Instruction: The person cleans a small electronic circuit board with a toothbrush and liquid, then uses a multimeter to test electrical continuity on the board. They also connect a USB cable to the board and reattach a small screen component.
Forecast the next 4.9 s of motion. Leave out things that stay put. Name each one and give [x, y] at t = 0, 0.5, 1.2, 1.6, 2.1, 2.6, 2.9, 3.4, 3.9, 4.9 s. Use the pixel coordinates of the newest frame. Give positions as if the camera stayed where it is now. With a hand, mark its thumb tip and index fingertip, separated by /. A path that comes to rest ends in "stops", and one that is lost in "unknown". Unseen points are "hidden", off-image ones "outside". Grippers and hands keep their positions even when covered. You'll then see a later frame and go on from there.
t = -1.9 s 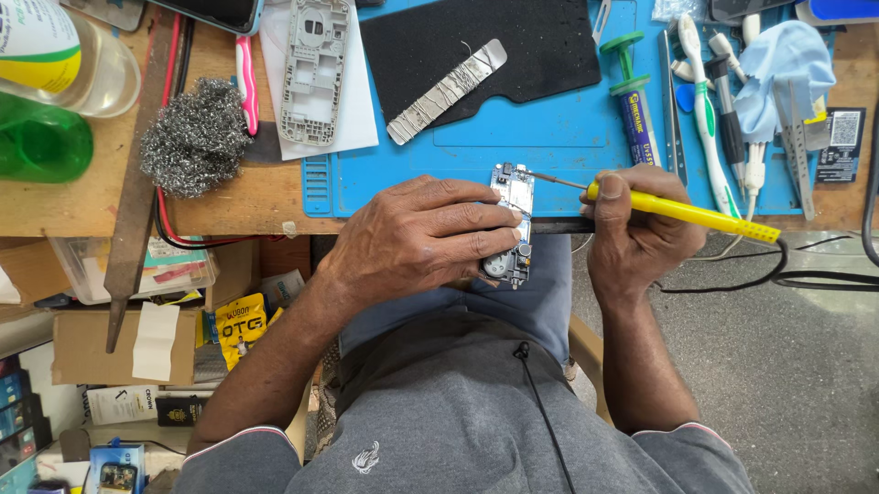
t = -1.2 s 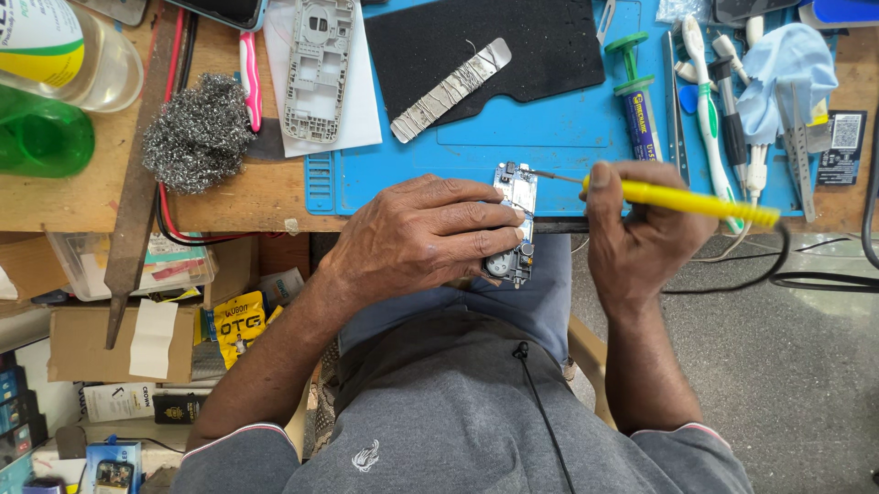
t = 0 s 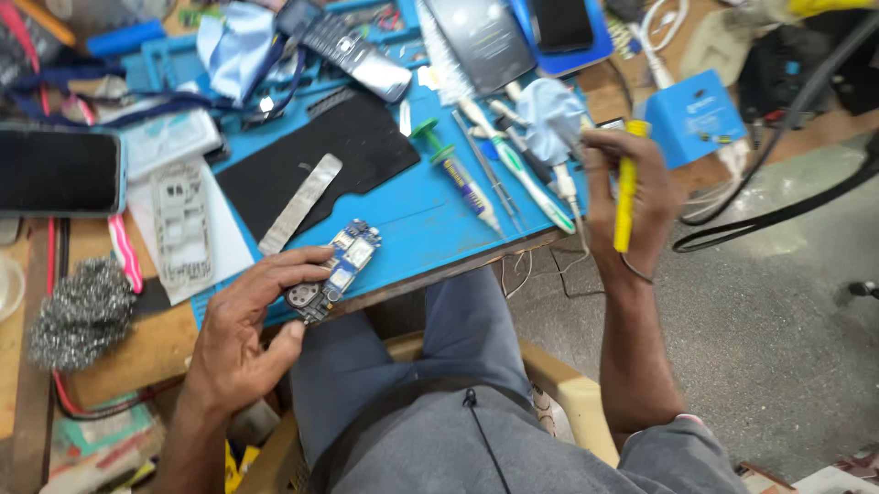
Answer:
small phone circuit board: [335, 270] [341, 223] [358, 232] [365, 230] [377, 257] [378, 257] [374, 258] [371, 259] [378, 260] [406, 291]
yellow soldering iron: [629, 178] [609, 144] [554, 164] [548, 174] [618, 208] [520, 312] [496, 324] [500, 322] [604, 210] [537, 243]
green and white toothbrush: [514, 162] [514, 162] [514, 162] [512, 149] [546, 160] [453, 271] [441, 285] [444, 283] [551, 160] [521, 156]
left hand: [297, 324]/[323, 275] [341, 269]/[344, 231] [351, 266]/[353, 234] [359, 269]/[367, 242] [355, 301]/[385, 260] [362, 303]/[387, 261] [362, 301]/[386, 264] [362, 300]/[389, 260] [371, 316]/[386, 268] [387, 302]/[405, 278]
right hand: [590, 149]/[594, 146] [579, 135]/[587, 110] [521, 162]/[526, 137] [533, 178]/[527, 146] [563, 188]/[575, 172] [488, 299]/[480, 279] [471, 307]/[456, 294] [478, 303]/[457, 292] [575, 196]/[575, 189] [498, 235]/[497, 229]

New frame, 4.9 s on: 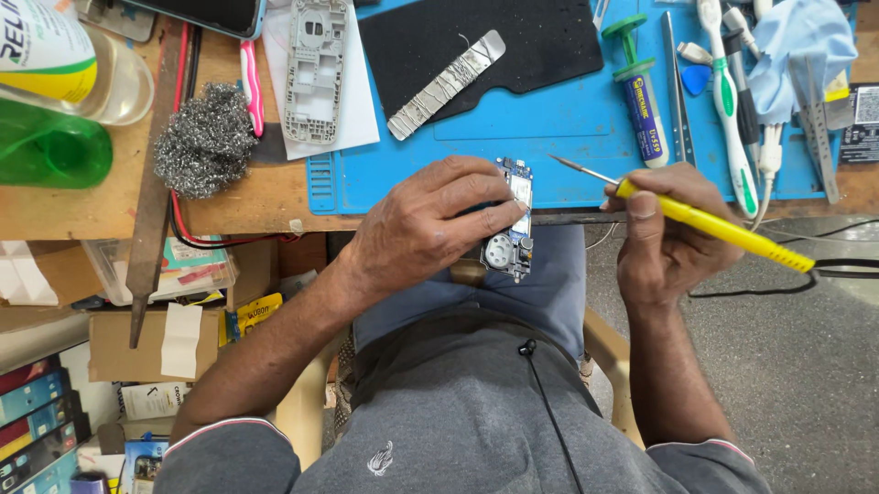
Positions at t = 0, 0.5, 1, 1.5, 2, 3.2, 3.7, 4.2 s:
yellow soldering iron: [687, 214] [659, 209] [656, 207] [656, 205] [670, 149] [665, 198] [663, 196] [659, 201]
right hand: [643, 190]/[640, 183] [613, 181]/[613, 181] [611, 180]/[611, 180] [610, 179]/[610, 179] [604, 139]/[604, 154] [615, 175]/[618, 176] [611, 175]/[615, 176] [606, 176]/[610, 179]

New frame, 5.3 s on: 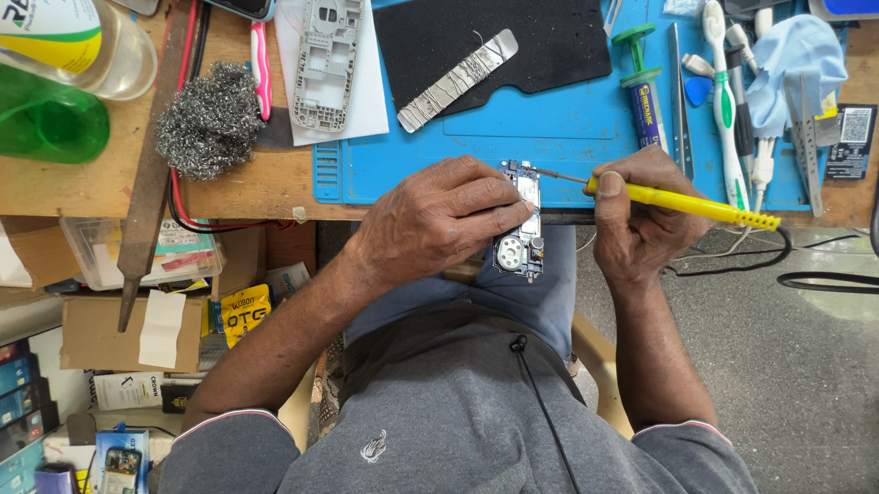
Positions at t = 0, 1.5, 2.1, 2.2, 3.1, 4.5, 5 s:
yellow soldering iron: [659, 198] [657, 200] [664, 177] [673, 156] [667, 177] [662, 189] [698, 124]
right hand: [612, 173]/[615, 176] [612, 173]/[611, 184] [611, 155]/[607, 168] [621, 138]/[613, 156] [618, 155]/[613, 169] [615, 165]/[614, 176] [645, 110]/[628, 133]

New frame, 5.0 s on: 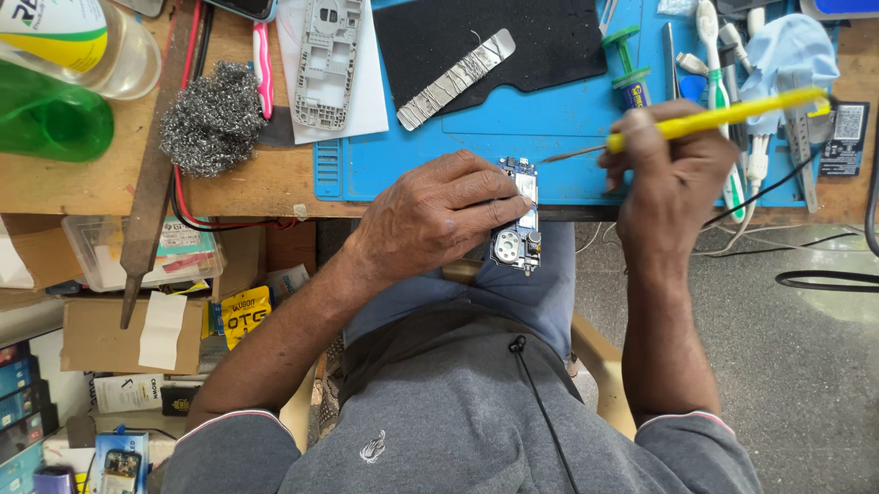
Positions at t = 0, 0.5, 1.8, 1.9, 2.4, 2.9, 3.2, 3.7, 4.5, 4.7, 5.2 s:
small phone circuit board: [516, 215] [516, 216] [503, 227] [505, 226] [511, 227] [483, 211] [383, 161] [397, 151] [420, 134] [443, 139] [468, 146]
yellow soldering iron: [694, 122] [666, 171] [697, 200] [693, 201] [670, 196] [706, 220] outside outside outside outside hidden
left hand: [496, 223]/[528, 206] [493, 225]/[528, 204] [494, 231]/[517, 209] [496, 230]/[518, 210] [497, 230]/[524, 207] [449, 217]/[491, 192] [394, 157]/[392, 144] [339, 68]/[322, 18] [393, 144]/[380, 88] [437, 159]/[422, 108] [455, 148]/[445, 110]
right hand: [641, 109]/[625, 132] [620, 151]/[611, 165] [670, 191]/[663, 188] [659, 193]/[655, 190] [623, 182]/[623, 186] [669, 209]/[679, 189] [835, 280]/[844, 256] outside outside [815, 282]/[821, 269] [697, 97]/[707, 61]

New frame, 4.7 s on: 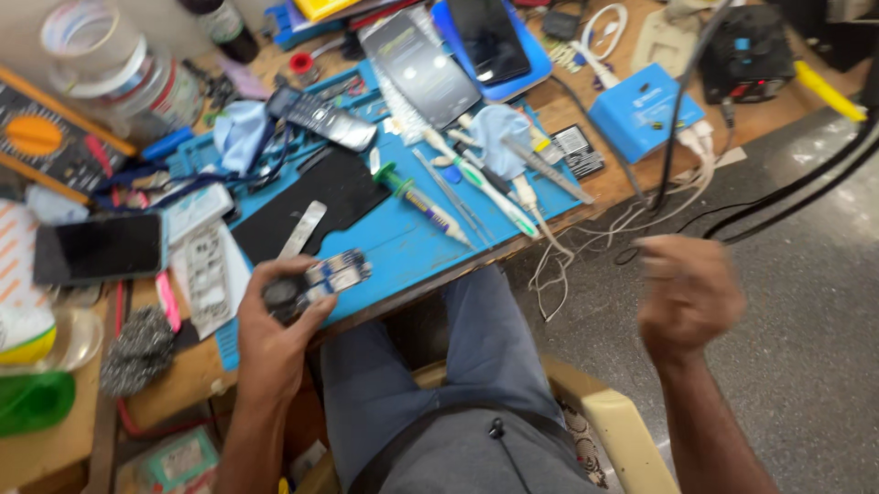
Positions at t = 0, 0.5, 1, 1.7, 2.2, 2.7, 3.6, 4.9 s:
small phone circuit board: [317, 284] [344, 279] [327, 290] [327, 290] [327, 290] [327, 290] [342, 283] [352, 307]
green and white toothbrush: [479, 181] [479, 181] [448, 139] outside outside outside [469, 287] [416, 297]
left hand: [335, 298]/[307, 269] [348, 283]/[324, 262] outside outside outside outside [354, 295]/[349, 264] [378, 321]/[371, 289]
right hand: [661, 244]/[658, 233] [511, 163]/[501, 140] [454, 174]/[439, 144] outside outside outside [484, 310]/[463, 266] [456, 331]/[421, 295]

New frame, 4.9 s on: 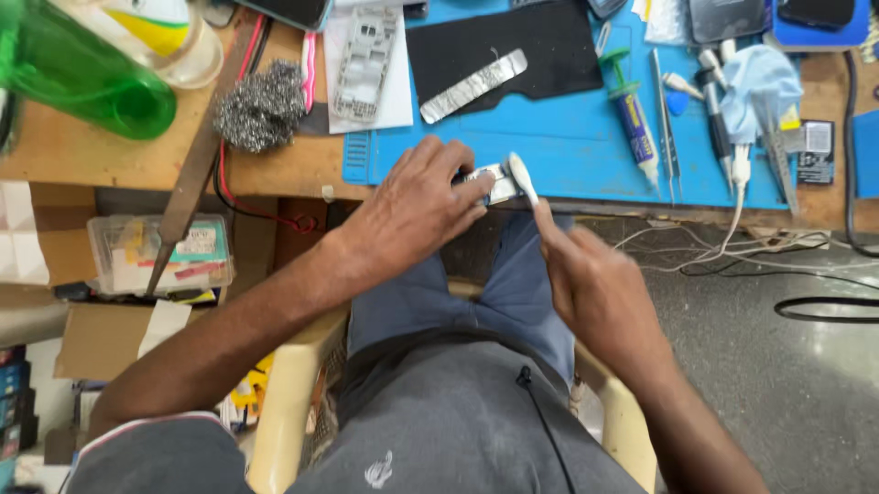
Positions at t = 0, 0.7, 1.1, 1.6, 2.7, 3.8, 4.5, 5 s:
small phone circuit board: [485, 185] [487, 185] [491, 184] [485, 181] [476, 169] [491, 206] [516, 173] [494, 167]
green and white toothbrush: [538, 210] [542, 215] [631, 218] [543, 212] [540, 200] [653, 100] stops
light blue cleaning cloth: [760, 89] [760, 89] [760, 89] [760, 89] [760, 89] [760, 89] [738, 87] [804, 43]
left hand: [477, 213]/[492, 178] [476, 211]/[491, 179] [476, 211]/[487, 176] [471, 207]/[488, 174] [474, 168]/[477, 145] [461, 197]/[491, 177] [505, 204]/[520, 146] [483, 206]/[501, 145]
right hand: [548, 263]/[539, 210] [553, 262]/[542, 212] [625, 260]/[633, 205] [557, 255]/[546, 200] [554, 238]/[538, 185] [532, 211]/[521, 180] [787, 70]/[781, 51] outside

